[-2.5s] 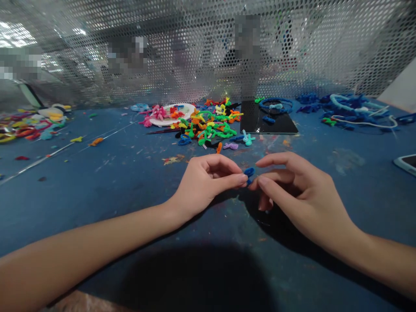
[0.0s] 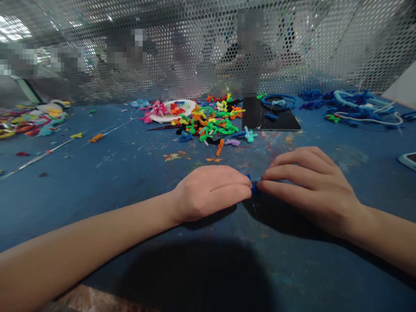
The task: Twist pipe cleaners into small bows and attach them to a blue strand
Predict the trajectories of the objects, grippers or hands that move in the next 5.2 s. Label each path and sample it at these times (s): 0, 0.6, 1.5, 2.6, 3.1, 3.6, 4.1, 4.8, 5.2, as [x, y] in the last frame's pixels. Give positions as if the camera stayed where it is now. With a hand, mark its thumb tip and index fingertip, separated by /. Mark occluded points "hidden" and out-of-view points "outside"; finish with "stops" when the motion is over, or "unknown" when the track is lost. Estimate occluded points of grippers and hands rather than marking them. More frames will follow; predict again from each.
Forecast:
dark blue pipe-cleaner bow: [254, 185] [256, 199] [253, 186] [254, 181] [256, 184] [262, 169] [365, 152] stops
left hand: [240, 196]/[254, 209] [250, 194]/[247, 196] [251, 190]/[245, 187] [259, 196]/[258, 188] [256, 189]/[252, 188] [251, 198]/[257, 204] [245, 191]/[244, 192] [214, 109]/[214, 114] [213, 116]/[211, 112]
right hand: [275, 189]/[258, 191] [270, 192]/[259, 197] [264, 188]/[254, 186] [267, 185]/[260, 185] [265, 191]/[256, 192] [273, 166]/[268, 166] [300, 143]/[277, 115] [232, 175]/[230, 187] [234, 174]/[230, 187]

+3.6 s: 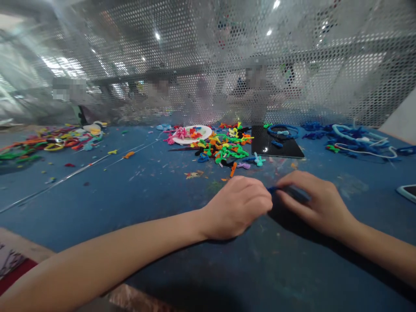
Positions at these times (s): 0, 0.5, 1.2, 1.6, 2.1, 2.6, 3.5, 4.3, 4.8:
dark blue pipe-cleaner bow: [272, 190] [365, 179] stops
blue pipe-cleaner bow: hidden hidden hidden hidden hidden hidden [246, 167] [255, 175] [257, 177]
left hand: [265, 211]/[270, 216] [260, 205]/[259, 207] [230, 136]/[230, 140] [228, 141]/[226, 137] [223, 142]/[222, 138] [227, 125]/[225, 124] [254, 171]/[249, 167] [258, 180]/[251, 178] [258, 183]/[251, 180]
right hand: [281, 187]/[277, 187] [302, 170]/[283, 149] [248, 192]/[246, 203] [250, 192]/[246, 203] [251, 195]/[245, 203] [252, 195]/[244, 203] [269, 168]/[263, 168] [259, 180]/[254, 168] [260, 183]/[253, 170]

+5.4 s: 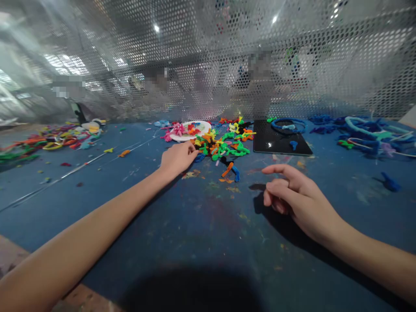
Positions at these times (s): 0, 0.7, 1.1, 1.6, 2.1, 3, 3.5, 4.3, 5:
bunch of multicolored bows: [214, 145] [214, 145] [214, 145] [214, 145] [214, 145] [217, 139] [207, 129] [228, 88] [224, 114]
left hand: [199, 150]/[196, 154] [243, 126]/[240, 121] [244, 124]/[243, 122] [237, 118]/[235, 117] [241, 127]/[238, 128] [215, 159]/[228, 143] [206, 134]/[211, 131] [225, 84]/[229, 81] [226, 106]/[224, 107]
right hand: [265, 184]/[262, 174] [262, 184]/[259, 180] [260, 178]/[254, 179] [258, 178]/[255, 181] [257, 178]/[255, 182] [254, 181]/[251, 187] [252, 182]/[250, 191] [254, 185]/[252, 192] [256, 183]/[252, 187]

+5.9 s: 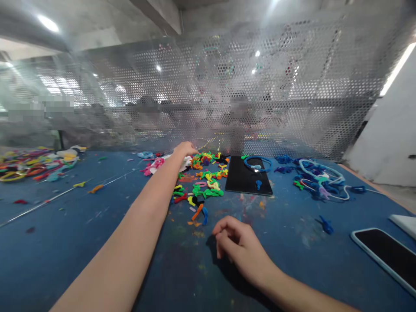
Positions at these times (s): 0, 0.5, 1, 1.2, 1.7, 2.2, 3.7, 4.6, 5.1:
blue pipe-cleaner bow: [205, 215] [205, 215] [205, 215] [205, 215] [205, 215] [212, 216] [219, 236] [222, 231] [220, 234]
left hand: [197, 153]/[194, 152] [215, 173]/[214, 171] [205, 177]/[203, 177] [193, 165]/[193, 160] [195, 201]/[200, 199] [205, 222]/[206, 222] [215, 241]/[214, 243] [217, 240]/[216, 243] [215, 242]/[213, 247]
right hand: [216, 236]/[213, 238] [214, 243]/[213, 243] [211, 250]/[211, 249] [211, 251]/[210, 250] [213, 244]/[215, 242] [218, 237]/[220, 234] [218, 241]/[218, 243] [221, 239]/[220, 246] [218, 245]/[217, 251]

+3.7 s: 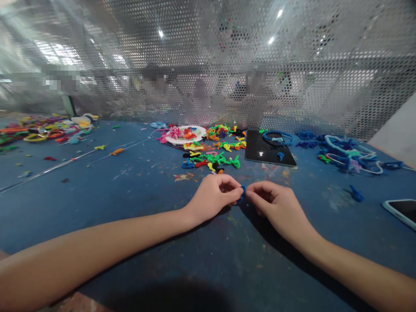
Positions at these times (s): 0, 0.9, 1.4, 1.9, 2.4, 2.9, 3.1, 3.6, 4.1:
blue pipe-cleaner bow: [242, 193] [245, 189] [243, 191] [244, 196] [245, 197] [248, 190] stops
left hand: [244, 192]/[242, 195] [247, 191]/[244, 195] [244, 193]/[241, 197] [240, 201]/[242, 202] [241, 199]/[238, 201] [251, 200]/[248, 198] stops
right hand: [246, 193]/[244, 196] [249, 192]/[248, 198] [247, 195]/[246, 201] [248, 200]/[251, 207] [250, 200]/[253, 207] [252, 191]/[253, 197] [254, 189]/[255, 193] [256, 191]/[253, 194] [280, 165]/[277, 169]

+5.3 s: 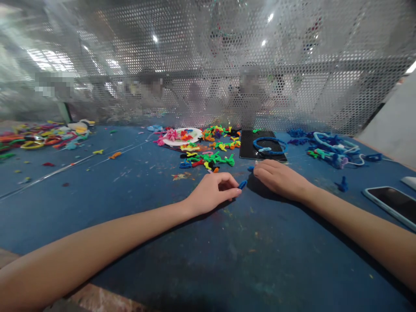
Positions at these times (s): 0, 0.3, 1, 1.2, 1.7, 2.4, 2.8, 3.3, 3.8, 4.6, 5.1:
blue pipe-cleaner bow: [242, 185] [243, 186] [236, 174] [236, 174] [239, 176] [243, 182] [240, 177] [243, 182] [241, 178] [243, 180] [242, 184]
left hand: [243, 193]/[237, 195] [244, 194]/[238, 195] [238, 181]/[233, 181] [238, 181]/[234, 184] [239, 183]/[237, 186] [242, 186]/[240, 190] [240, 184]/[238, 184] [242, 188]/[241, 189] [240, 183]/[239, 186] [241, 184]/[241, 187] [236, 184]/[239, 185]
right hand: [257, 177]/[256, 182] [259, 177]/[259, 183] [235, 196]/[238, 202] [242, 181]/[244, 186] [244, 180]/[248, 179] [244, 184]/[243, 180] [245, 181]/[245, 178] [244, 181]/[245, 179] [246, 182]/[250, 179] [245, 179]/[251, 179] [247, 175]/[246, 180]

